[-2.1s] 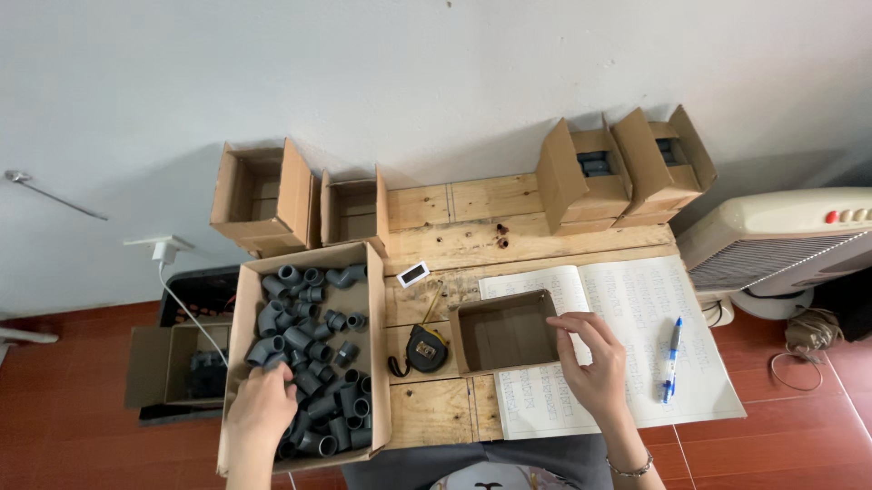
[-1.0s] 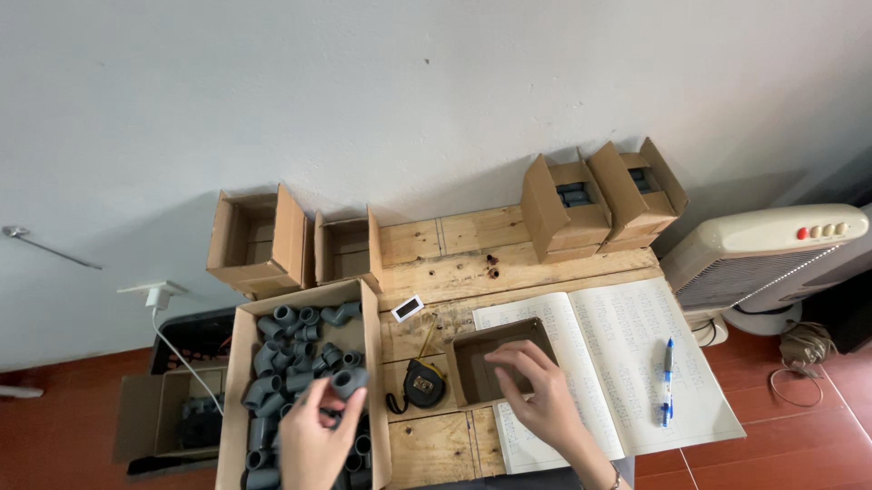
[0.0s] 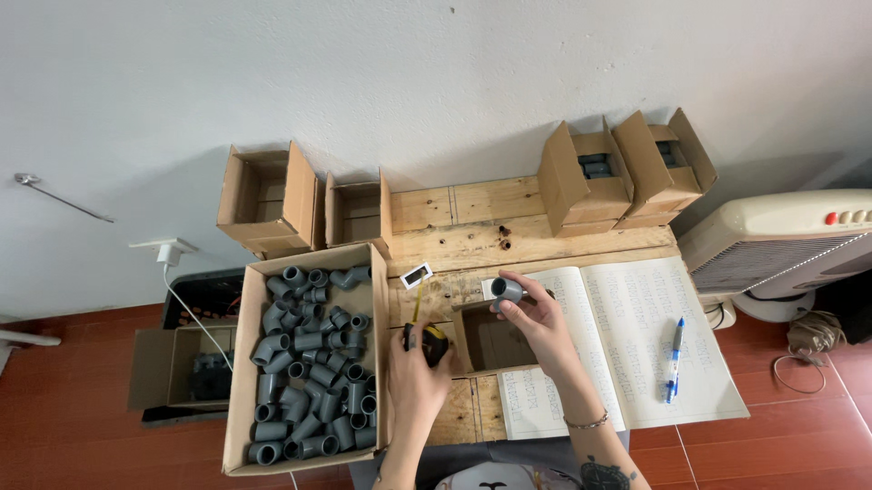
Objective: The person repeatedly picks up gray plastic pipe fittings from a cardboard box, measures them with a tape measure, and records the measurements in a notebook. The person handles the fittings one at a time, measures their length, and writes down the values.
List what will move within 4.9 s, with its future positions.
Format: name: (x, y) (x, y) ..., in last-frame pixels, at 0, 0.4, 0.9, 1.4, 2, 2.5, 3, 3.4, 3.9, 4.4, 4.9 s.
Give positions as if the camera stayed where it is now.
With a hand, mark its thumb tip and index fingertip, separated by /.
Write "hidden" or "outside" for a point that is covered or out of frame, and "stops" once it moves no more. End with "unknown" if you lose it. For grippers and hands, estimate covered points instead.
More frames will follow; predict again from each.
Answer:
black and yellow tape measure: (431, 344) (468, 360) (490, 367) (492, 370) stops
left hand: (452, 351)/(426, 320) (482, 384)/(464, 326) (503, 393)/(490, 335) (506, 396)/(493, 336) stops
right hand: (502, 303)/(500, 276) (505, 303)/(505, 278) (505, 301)/(504, 275) (504, 304)/(502, 277) (503, 303)/(501, 277) (503, 304)/(502, 277) (515, 295)/(509, 285) (511, 296)/(507, 293) stops

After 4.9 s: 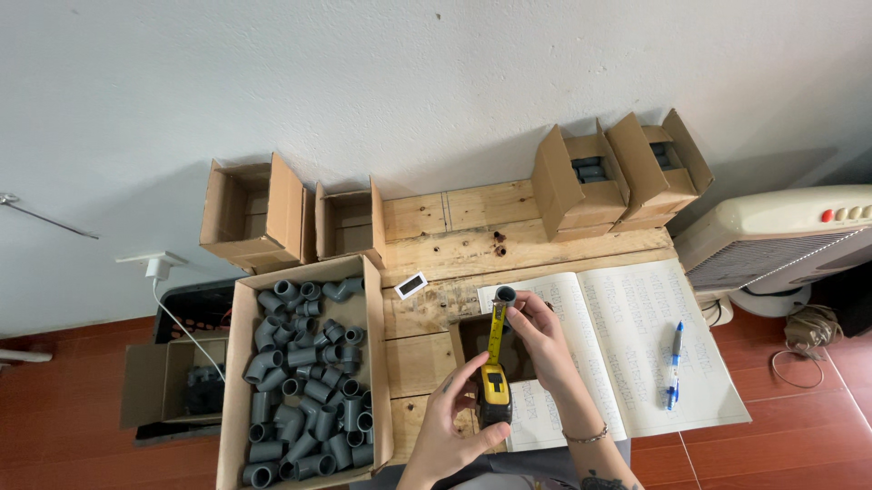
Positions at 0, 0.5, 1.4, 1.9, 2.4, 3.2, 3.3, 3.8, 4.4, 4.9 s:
gray plastic elbow fitting: (505, 297) (516, 299) (513, 302) (514, 302) (514, 301) (492, 313) (492, 314) (492, 313) (492, 313) (494, 305)
left hand: (509, 421)/(491, 355) (506, 426)/(490, 359) (505, 426)/(493, 360) (506, 427)/(494, 361) (508, 423)/(492, 357) (508, 418)/(491, 354) (509, 416)/(491, 353) (509, 418)/(490, 353) (509, 417)/(491, 353) (506, 413)/(470, 342)
right hand: (510, 310)/(506, 306) (524, 301)/(520, 308) (523, 301)/(522, 310) (523, 301)/(521, 312) (512, 307)/(513, 282) (509, 314)/(496, 287) (509, 313)/(496, 287) (510, 314)/(497, 288) (510, 314)/(496, 288) (503, 319)/(504, 300)

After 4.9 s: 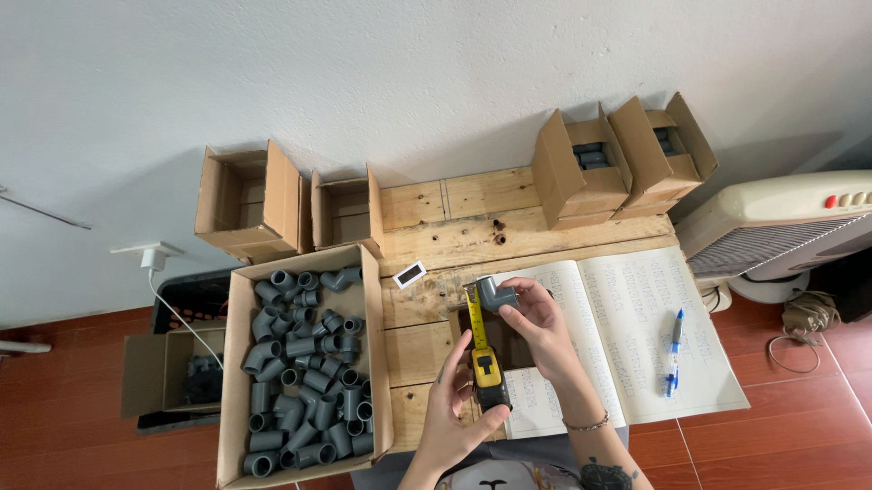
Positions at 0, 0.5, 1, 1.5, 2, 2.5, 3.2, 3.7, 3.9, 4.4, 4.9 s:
gray plastic elbow fitting: (493, 294) (494, 295) (494, 295) (494, 296) (494, 296) (506, 298) (513, 299) (513, 299) (513, 299) (498, 291) (493, 296)
black and yellow tape measure: (489, 377) (494, 375) (494, 374) (494, 375) (493, 374) (496, 383) (504, 390) stops
left hand: (505, 403)/(469, 331) (510, 400)/(478, 329) (510, 398)/(477, 329) (510, 398)/(478, 328) (509, 399)/(477, 328) (509, 409)/(490, 339) (518, 416)/(502, 343) stops
right hand: (503, 308)/(503, 289) (498, 311)/(504, 290) (498, 312)/(503, 290) (498, 312)/(503, 290) (498, 312)/(503, 291) (523, 293)/(505, 285) (529, 288)/(504, 288) (530, 288)/(504, 289) (529, 288)/(503, 289) (525, 294)/(513, 291) (516, 303)/(510, 296)

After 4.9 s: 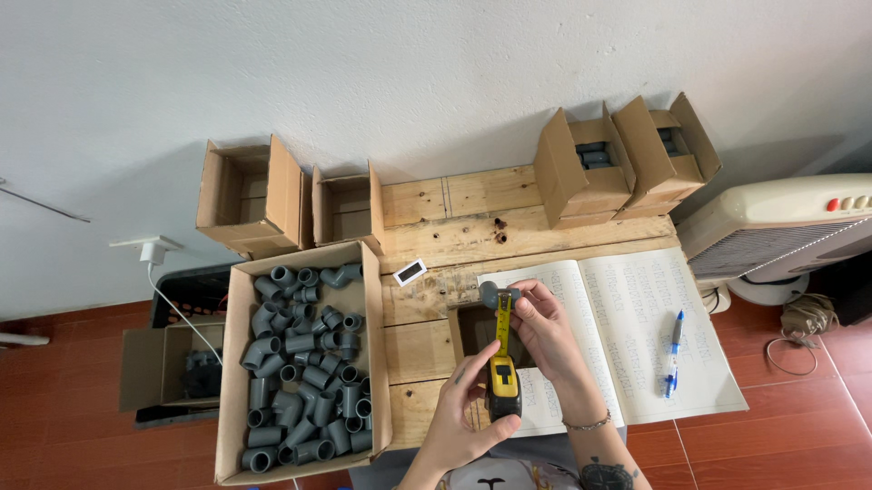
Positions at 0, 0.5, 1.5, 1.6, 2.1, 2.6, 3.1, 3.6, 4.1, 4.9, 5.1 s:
gray plastic elbow fitting: (495, 294) (494, 294) (494, 295) (498, 294) (490, 316) (483, 344) (475, 356) stops
black and yellow tape measure: (504, 387) (504, 387) (503, 387) (492, 386) (431, 351) stops
blue and white pen: (673, 354) (673, 354) (673, 354) (673, 354) (673, 354) (673, 354) (673, 354) (675, 333) (785, 372) (786, 377) (794, 380)
left hand: (518, 412)/(501, 341) (518, 412)/(501, 341) (516, 413)/(502, 343) (504, 415)/(488, 342) (447, 370)/(426, 323) (463, 365)/(467, 335) (476, 373)/(472, 341) stops
right hand: (518, 301)/(512, 295) (519, 301)/(512, 295) (521, 297)/(512, 293) (523, 295)/(513, 291) (514, 309)/(499, 298) (482, 328)/(476, 325) (488, 339)/(479, 346) (668, 326)/(676, 316) (760, 355)/(771, 345) (745, 365)/(737, 371) (755, 367)/(744, 369)

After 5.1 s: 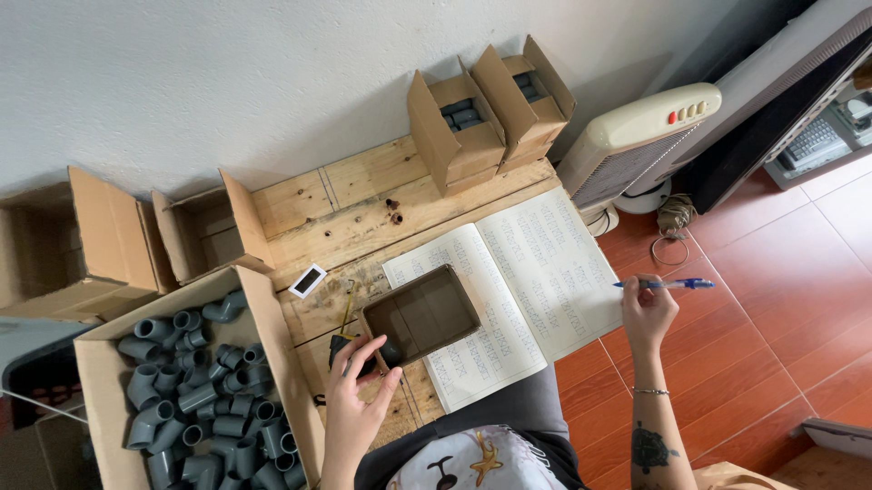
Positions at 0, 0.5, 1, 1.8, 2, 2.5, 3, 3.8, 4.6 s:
gray plastic elbow fitting: hidden hidden hidden hidden (213, 441) (238, 379) (374, 281) (386, 273) (385, 271)
black and yellow tape measure: (345, 351) (345, 351) (345, 351) (345, 351) (345, 351) (345, 351) (350, 353) (362, 354) (392, 360)
blue and white pen: (664, 283) (576, 282) (557, 281) stops
left hand: (396, 370)/(386, 340) (395, 371)/(386, 339) (367, 386)/(357, 349) (214, 452)/(214, 432) (217, 456)/(224, 438) (248, 383)/(244, 380) (343, 363)/(332, 321) (369, 380)/(331, 327) (393, 382)/(371, 323)
right hand: (635, 278)/(628, 282) (585, 265)/(572, 253) (540, 271)/(526, 263) (457, 283)/(439, 290) (445, 281)/(426, 288) (360, 332)/(339, 322) (368, 296)/(371, 273) (385, 285)/(383, 257) (388, 285)/(384, 258)

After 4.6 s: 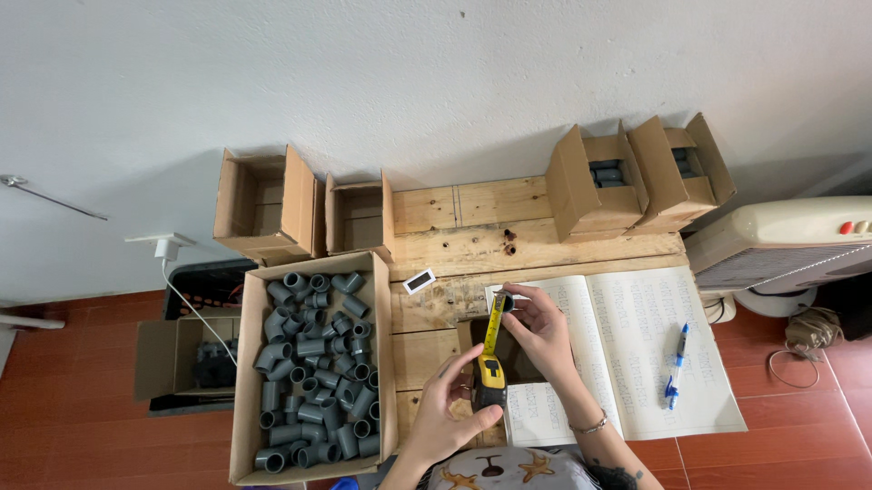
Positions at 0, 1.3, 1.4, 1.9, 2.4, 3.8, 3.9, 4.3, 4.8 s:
left hand: (499, 406)/(487, 345) (498, 408)/(486, 349) (499, 411)/(485, 349) (498, 415)/(485, 353) (499, 415)/(486, 352) (496, 420)/(485, 357) stops
right hand: (503, 314)/(506, 289) (502, 315)/(504, 291) (502, 315)/(502, 290) (506, 309)/(505, 295) (507, 308)/(505, 294) (515, 299)/(512, 295) (517, 295)/(514, 298) (517, 294)/(521, 304) (518, 294)/(522, 307)

